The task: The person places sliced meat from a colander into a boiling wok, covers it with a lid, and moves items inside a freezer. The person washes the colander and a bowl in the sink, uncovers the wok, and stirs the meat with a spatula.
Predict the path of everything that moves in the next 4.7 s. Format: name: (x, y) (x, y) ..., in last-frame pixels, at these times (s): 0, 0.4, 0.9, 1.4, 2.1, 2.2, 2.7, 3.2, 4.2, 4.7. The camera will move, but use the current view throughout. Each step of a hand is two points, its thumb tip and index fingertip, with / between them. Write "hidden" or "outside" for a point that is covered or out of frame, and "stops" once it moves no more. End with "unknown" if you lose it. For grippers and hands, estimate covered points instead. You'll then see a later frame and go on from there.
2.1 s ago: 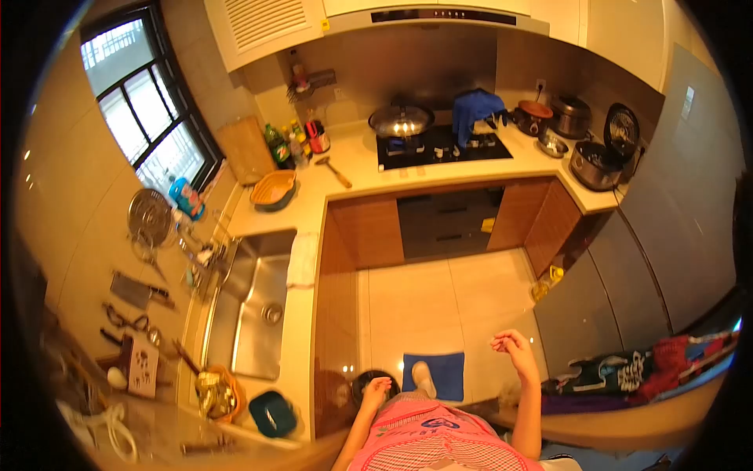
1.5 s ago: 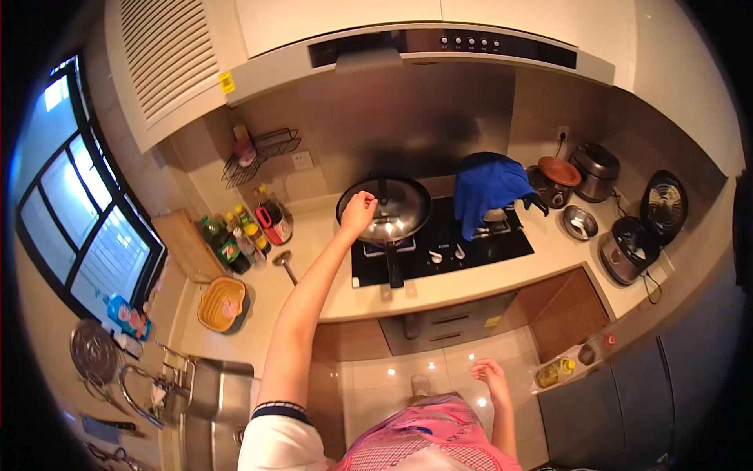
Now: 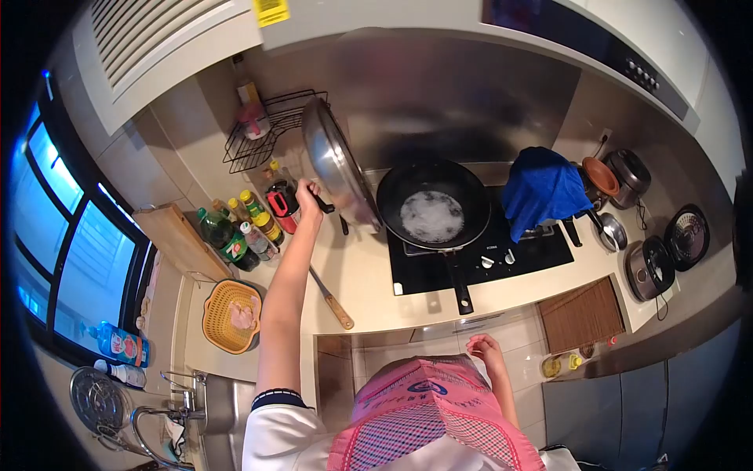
steel wok lid: (339, 165) (322, 214) (344, 210) stops
yellow colander nested in teal bowl: (233, 316) (233, 316) (233, 316) (233, 316) (233, 316) (233, 316) (236, 313) (242, 337) (332, 318) (375, 309)
raw meat slice: hidden hidden hidden hidden hidden hidden hidden hidden (299, 303) (371, 292)
left hand: (309, 179)/(310, 187) (301, 222)/(302, 228) (317, 216)/(316, 223) (316, 212)/(316, 219) (285, 242)/(285, 237) (262, 282)/(261, 276) (231, 345)/(230, 346) (244, 373)/(232, 370) (310, 376)/(289, 353) (359, 369)/(337, 345)
right hand: (478, 344)/(473, 339) (480, 340)/(474, 338) (645, 127)/(653, 84) (653, 122)/(644, 71) (505, 245)/(544, 226) (374, 305)/(396, 296) (262, 316)/(253, 312) (231, 330)/(223, 326) (304, 297)/(290, 282) (382, 285)/(369, 278)

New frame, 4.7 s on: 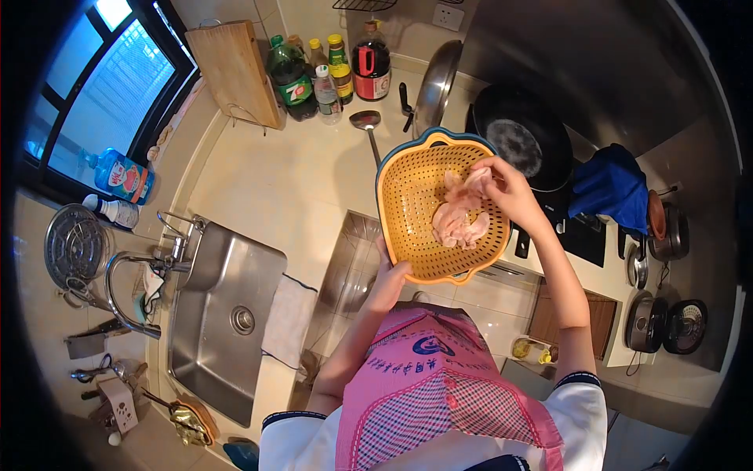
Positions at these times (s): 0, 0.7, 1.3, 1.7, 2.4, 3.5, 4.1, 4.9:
yellow colander nested in teal bowl: (442, 208) (492, 235) (479, 232) (473, 227) (464, 221) (438, 240) (454, 235) (447, 233)
raw meat slice: (467, 188) (492, 214) (502, 206) (494, 204) (508, 166) (521, 148) stops
left hand: (409, 268)/(393, 231) (468, 293)/(442, 260) (457, 289)/(431, 257) (451, 282)/(425, 251) (440, 269)/(419, 243) (421, 293)/(396, 268) (433, 296)/(405, 263) (430, 292)/(400, 259)
right hand: (486, 186)/(476, 172) (508, 223)/(508, 214) (513, 199)/(512, 199) (503, 200)/(501, 199) (522, 146)/(518, 146) (550, 133)/(548, 131) (486, 207)/(479, 206) (464, 258)/(466, 242)

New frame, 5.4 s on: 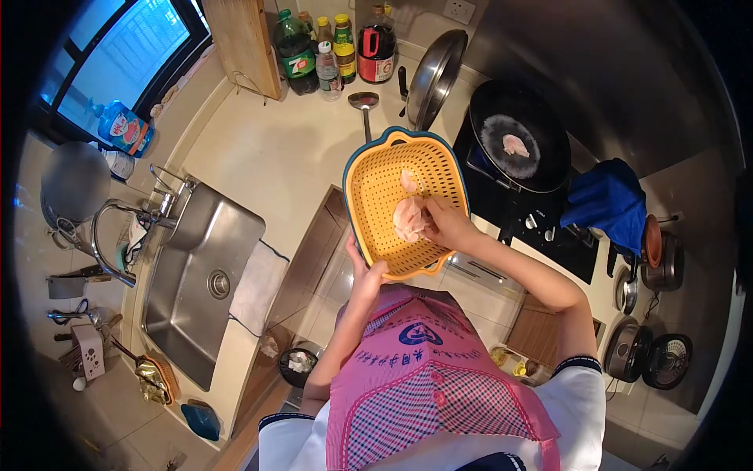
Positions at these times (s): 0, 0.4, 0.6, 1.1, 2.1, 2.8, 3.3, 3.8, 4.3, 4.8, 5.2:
yellow colander nested in teal bowl: (405, 206) (419, 216) (418, 216) (412, 217) (395, 227) (397, 228) (402, 222) (399, 224) (402, 222) stops
raw meat slice: (407, 217) (416, 232) (419, 232) (435, 202) (512, 158) (508, 151) stops
long raw meat strip: (431, 241) (431, 241) (431, 241) (431, 241) (431, 241) (431, 241) (431, 241) (395, 246) (403, 249) (407, 223) (487, 154)
left hand: (385, 265)/(359, 230) (393, 268)/(370, 231) (393, 268)/(372, 233) (387, 268)/(366, 234) (374, 279)/(353, 249) (378, 283)/(354, 253) (380, 286)/(354, 249) (377, 284)/(348, 249) (376, 281)/(350, 241) (379, 273)/(355, 238) (380, 272)/(361, 240)
right hand: (426, 228)/(425, 205) (429, 229)/(419, 213) (433, 237)/(427, 226) (444, 191)/(441, 197) (523, 154)/(528, 153) (494, 117)/(490, 113) (424, 219)/(424, 213) (417, 247)/(413, 227) (429, 252)/(422, 241) (437, 222)/(422, 209) (506, 154)/(498, 140)

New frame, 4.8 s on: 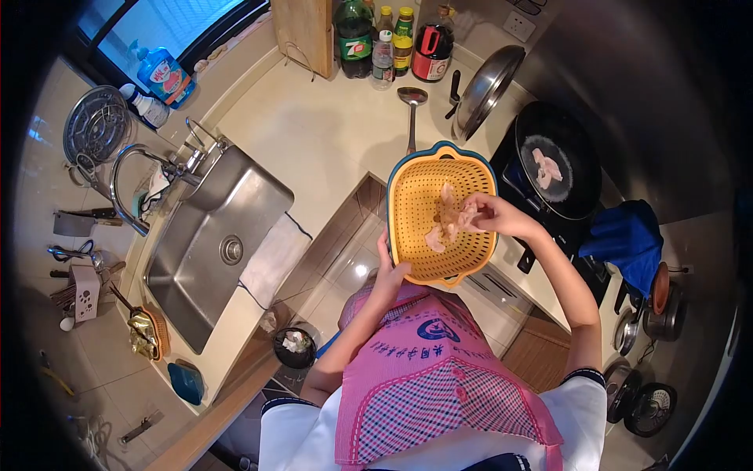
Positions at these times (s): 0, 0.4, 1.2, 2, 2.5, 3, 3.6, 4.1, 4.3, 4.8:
yellow colander nested in teal bowl: (442, 217) (445, 218) (444, 216) (431, 223) (430, 230) (441, 237) (437, 232) (441, 226) (438, 226) (444, 229)
long raw meat strip: (461, 219) (544, 170) (569, 182) (550, 134) (563, 151) (579, 185) (572, 188) (566, 190) stops
small raw meat slice: (435, 240) (435, 240) (435, 240) (435, 240) (435, 240) (435, 240) (435, 240) (439, 253) (444, 243) (449, 211)
left hand: (410, 266)/(391, 227) (411, 265)/(396, 231) (413, 265)/(397, 234) (403, 275)/(383, 244) (401, 282)/(381, 252) (407, 287)/(393, 253) (406, 286)/(385, 251) (410, 285)/(389, 247) stops
right hand: (476, 226)/(464, 211) (552, 174)/(547, 159) (574, 182)/(576, 173) (558, 134)/(558, 125) (578, 151)/(581, 148) (592, 173)/(594, 169) (536, 183)/(532, 175) (440, 253)/(438, 243) (444, 243)/(448, 236) (444, 211)/(452, 202)

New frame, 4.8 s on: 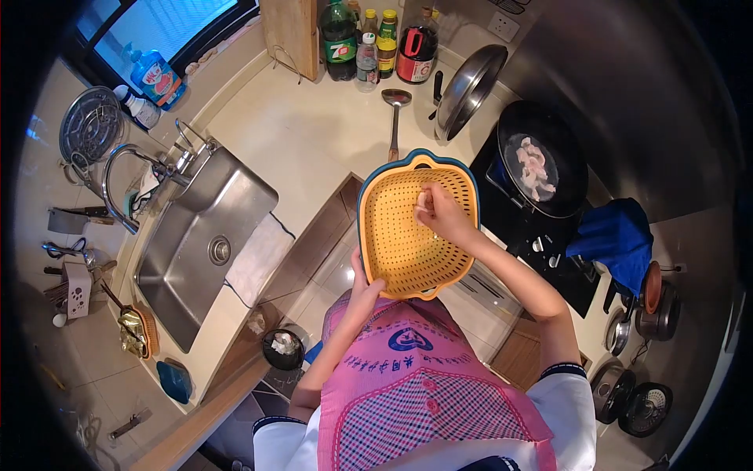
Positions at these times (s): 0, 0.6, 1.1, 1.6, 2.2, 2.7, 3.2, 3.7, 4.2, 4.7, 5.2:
steel wok lid: (469, 92) (469, 92) (469, 92) (469, 92) (469, 92) (469, 92) (469, 92) (469, 92) (469, 92) (467, 92) (475, 71)
yellow colander nested in teal bowl: (418, 226) (423, 221) (418, 214) (419, 211) (411, 214) (352, 193) (297, 155) (295, 142) stops
small raw meat slice: (422, 208) (444, 211) (537, 162) (506, 152) (524, 150) (533, 139) hidden hidden hidden hidden hidden
small raw meat piece: (425, 198) (443, 208) (535, 168) (523, 166) (512, 165) stops
left hand: (383, 282)/(364, 242) (385, 273)/(369, 237) (384, 264)/(368, 231) (384, 264)/(368, 230) (377, 267)/(362, 235) (331, 240)/(319, 223) (292, 196)/(280, 188) (286, 182)/(287, 182) (408, 152)/(410, 159) (439, 83)/(442, 86) (445, 55)/(445, 62)
right hand: (420, 209)/(428, 200) (445, 216)/(448, 205) (536, 164)/(538, 155) (514, 154)/(514, 146) (529, 155)/(530, 153) (554, 189)/(553, 190) (540, 262)/(538, 260) (537, 257)/(534, 257) (524, 331)/(520, 331) (475, 377)/(472, 376) (472, 364)/(468, 362)

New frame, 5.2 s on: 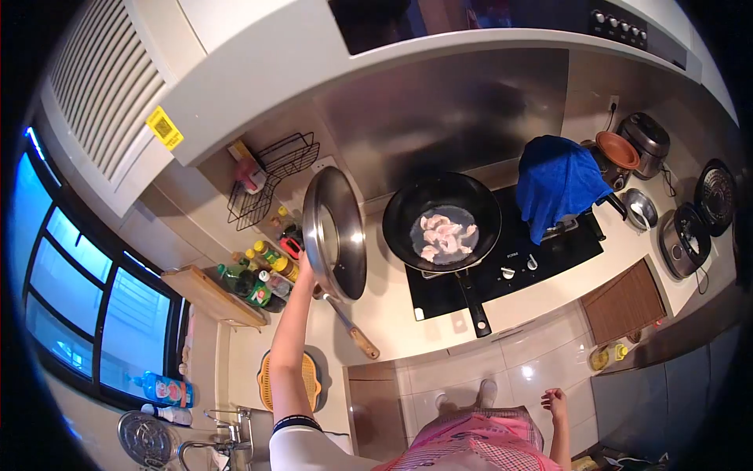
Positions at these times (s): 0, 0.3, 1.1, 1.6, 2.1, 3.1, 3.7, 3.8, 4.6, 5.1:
steel wok lid: (335, 233) (394, 199) (456, 223) (455, 224) (455, 224) hidden hidden hidden hidden hidden
gray freezer door: hidden hidden hidden (631, 399) (631, 399) (635, 398) (602, 461) (599, 468) outside outside
left hand: (311, 241)/(318, 242) (355, 194)/(351, 207) (444, 193)/(442, 196) (454, 200)/(440, 196) (634, 350)/(636, 340) (659, 374)/(659, 364) (618, 409)/(622, 407) (629, 402)/(632, 401) (668, 386)/(666, 392) (669, 395)/(669, 398)
right hand: (551, 391)/(547, 393) (554, 380)/(551, 380) (579, 395)/(576, 395) (575, 406)/(572, 405) (596, 445)/(598, 437) (596, 460)/(597, 456) outside outside unknown

